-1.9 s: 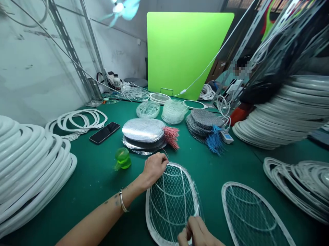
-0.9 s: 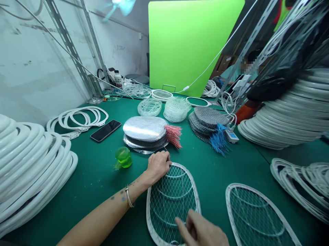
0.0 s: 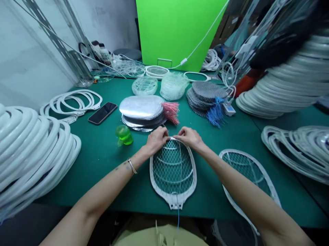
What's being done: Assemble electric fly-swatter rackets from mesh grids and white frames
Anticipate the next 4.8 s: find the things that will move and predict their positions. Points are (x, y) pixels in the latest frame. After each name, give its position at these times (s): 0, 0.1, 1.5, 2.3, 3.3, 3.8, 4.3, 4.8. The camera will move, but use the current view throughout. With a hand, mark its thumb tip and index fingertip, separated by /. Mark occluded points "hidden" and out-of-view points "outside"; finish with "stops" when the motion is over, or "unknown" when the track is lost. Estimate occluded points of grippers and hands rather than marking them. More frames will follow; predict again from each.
white racket frame with mesh and blue wire: (173, 169) (174, 170) (175, 169) (162, 149) stops
left hand: (170, 137)/(168, 136) (170, 147)/(168, 146) (164, 196)/(171, 199) (163, 144)/(163, 148) (148, 105)/(146, 98) (148, 111)/(145, 101) unknown
right hand: (175, 137)/(181, 137) (186, 148)/(189, 149) (185, 212)/(179, 211) (182, 150)/(188, 153) (166, 104)/(168, 105) (161, 101)/(164, 100) stops

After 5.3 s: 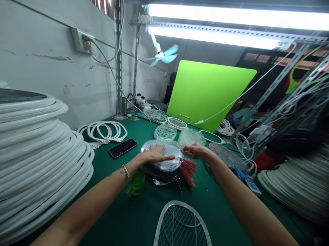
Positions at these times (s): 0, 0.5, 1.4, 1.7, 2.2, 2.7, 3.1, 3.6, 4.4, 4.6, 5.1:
silver mesh sheet with red wire: (162, 154) (163, 154) (168, 151) (197, 201) outside outside outside outside outside stops
left hand: (172, 159)/(165, 145) (173, 162)/(167, 147) (167, 151)/(171, 143) (178, 186)/(196, 188) outside outside/(180, 239) (169, 244)/(184, 234) outside/(198, 227) outside/(197, 229) outside/(196, 229) (181, 244)/(187, 216)
right hand: (181, 149)/(182, 151) (184, 147)/(185, 148) (186, 142)/(186, 147) (207, 209)/(199, 197) outside unknown

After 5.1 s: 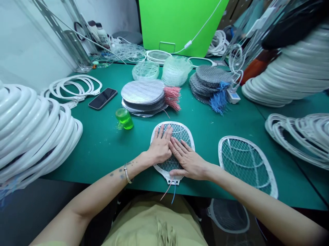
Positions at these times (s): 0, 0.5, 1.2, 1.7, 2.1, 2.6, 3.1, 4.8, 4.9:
white racket frame with mesh and blue wire: (247, 167) (247, 167) (247, 167) (247, 167) (247, 167) (247, 167) (247, 167) (185, 158) (186, 156)
left hand: (169, 144)/(173, 129) (166, 188)/(165, 194) (171, 195)/(169, 196) (173, 194)/(173, 198) (172, 194)/(172, 201) (169, 143)/(171, 131) (172, 145)/(171, 132) (172, 141)/(170, 142) (166, 138)/(166, 138)
right hand: (169, 175)/(166, 144) (170, 178)/(162, 149) stops

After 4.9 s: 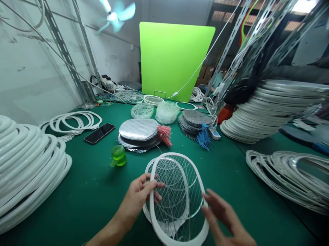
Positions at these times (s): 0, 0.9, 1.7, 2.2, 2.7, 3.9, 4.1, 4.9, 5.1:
white racket frame with mesh and blue wire: (178, 198) (167, 189) stops
left hand: (160, 177)/(160, 177) (146, 176)/(146, 174) (146, 177)/(145, 181) (144, 181)/(143, 186) (144, 182)/(141, 190) (143, 184)/(150, 169) (146, 188)/(151, 170) (148, 193)/(147, 162) (128, 154)/(116, 140)

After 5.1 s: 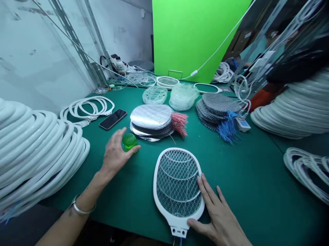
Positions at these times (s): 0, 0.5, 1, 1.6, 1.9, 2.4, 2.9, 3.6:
small green glue bottle: (130, 142) (154, 190) (160, 147) (197, 149) (208, 158) (195, 214) (178, 220) (138, 179)
left hand: (139, 145)/(127, 129) (160, 195)/(159, 175) (169, 153)/(163, 139) (203, 158)/(201, 142) (214, 168)/(212, 150) (211, 237)/(211, 207) (195, 242)/(198, 214) (152, 187)/(144, 167)
right hand: (191, 214)/(199, 178) (190, 214)/(198, 177) (190, 217)/(197, 177) (190, 221)/(198, 178) (191, 220)/(199, 177) (203, 201)/(197, 179) stops

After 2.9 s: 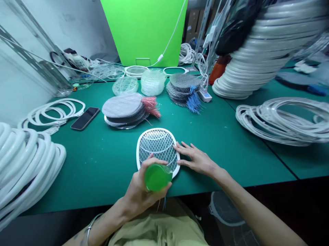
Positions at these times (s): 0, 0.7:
small green glue bottle: (157, 178) (118, 160)
left hand: (169, 185)/(168, 166) (131, 160)/(121, 148)

